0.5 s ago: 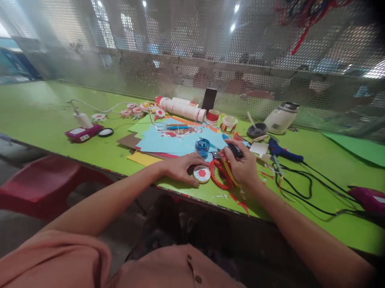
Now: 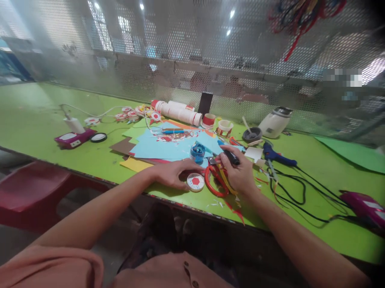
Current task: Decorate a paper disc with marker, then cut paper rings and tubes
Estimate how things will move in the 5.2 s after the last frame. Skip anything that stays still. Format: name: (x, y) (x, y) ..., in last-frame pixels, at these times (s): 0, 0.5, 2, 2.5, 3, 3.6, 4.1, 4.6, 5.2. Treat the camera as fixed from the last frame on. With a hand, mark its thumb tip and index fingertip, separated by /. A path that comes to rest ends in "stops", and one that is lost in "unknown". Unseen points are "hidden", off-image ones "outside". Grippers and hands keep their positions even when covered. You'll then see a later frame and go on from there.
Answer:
blue and black marker: (230, 155) (235, 147) (208, 146) (213, 138) (231, 145) (225, 157) (219, 162) (214, 169) (215, 170)
left hand: (191, 192)/(206, 174) (196, 193)/(205, 175) (198, 161)/(199, 149) (199, 159)/(199, 146) (185, 159)/(186, 156) (193, 188)/(206, 170) (197, 192)/(206, 163) (197, 195)/(206, 165) (194, 197)/(200, 178)
right hand: (222, 156)/(220, 148) (233, 144)/(229, 144) (199, 146)/(199, 147) (212, 135)/(214, 138) (234, 134)/(237, 148) (230, 146)/(224, 155) (220, 155)/(216, 159) (208, 173)/(207, 169) (208, 170)/(209, 169)

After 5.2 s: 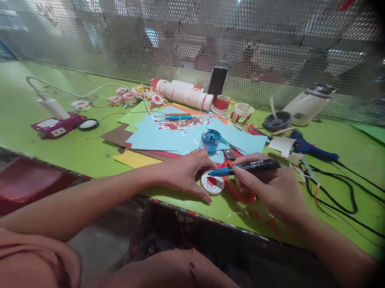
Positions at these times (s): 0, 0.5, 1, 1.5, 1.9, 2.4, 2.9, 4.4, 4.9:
left hand: (210, 203)/(217, 177) (210, 195)/(215, 179) stops

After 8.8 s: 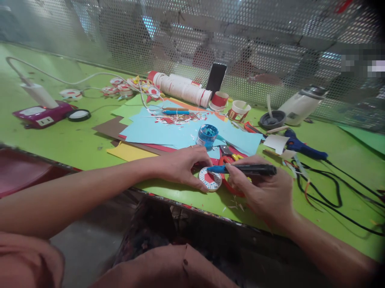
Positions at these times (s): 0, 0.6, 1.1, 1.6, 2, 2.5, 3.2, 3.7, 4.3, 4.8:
blue and black marker: (241, 170) (244, 168) (240, 168) (238, 169) (236, 169) (238, 168) (234, 178) (245, 167) (238, 167) (238, 167)
right hand: (228, 168)/(233, 169) (231, 165)/(234, 168) (228, 168)/(231, 169) (225, 169)/(228, 170) (222, 167)/(226, 169) (225, 166)/(228, 169) (219, 180)/(219, 175) (230, 165)/(233, 167) (225, 167)/(226, 169) (223, 165)/(229, 170)

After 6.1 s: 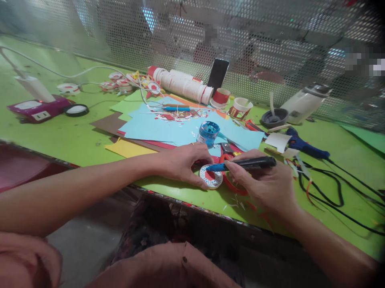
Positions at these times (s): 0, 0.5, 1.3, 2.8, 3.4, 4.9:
blue and black marker: (241, 165) (246, 163) (243, 164) (253, 165) (242, 163) (241, 164)
right hand: (226, 163)/(231, 167) (232, 160)/(235, 163) (228, 162)/(232, 166) (239, 159)/(236, 159) (230, 161)/(230, 163) (228, 163)/(228, 165)

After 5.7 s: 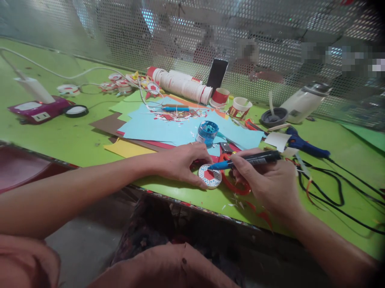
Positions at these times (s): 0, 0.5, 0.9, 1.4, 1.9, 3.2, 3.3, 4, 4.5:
blue and black marker: (244, 162) (241, 163) (241, 165) (242, 164) (258, 161) (271, 132) (267, 127) (222, 120) (256, 115)
left hand: (207, 189)/(210, 170) (208, 188)/(212, 170) (208, 189)/(211, 170) (207, 188)/(211, 169) (207, 189)/(210, 170) (202, 186)/(221, 165) (206, 186)/(222, 167) (207, 188)/(219, 168) (208, 187)/(216, 169)
right hand: (232, 158)/(232, 162) (230, 161)/(230, 163) (227, 163)/(229, 164) (227, 162)/(229, 165) (245, 152)/(244, 162) (272, 133)/(260, 128) (268, 123)/(254, 124) (213, 119)/(216, 129) (257, 107)/(249, 121)

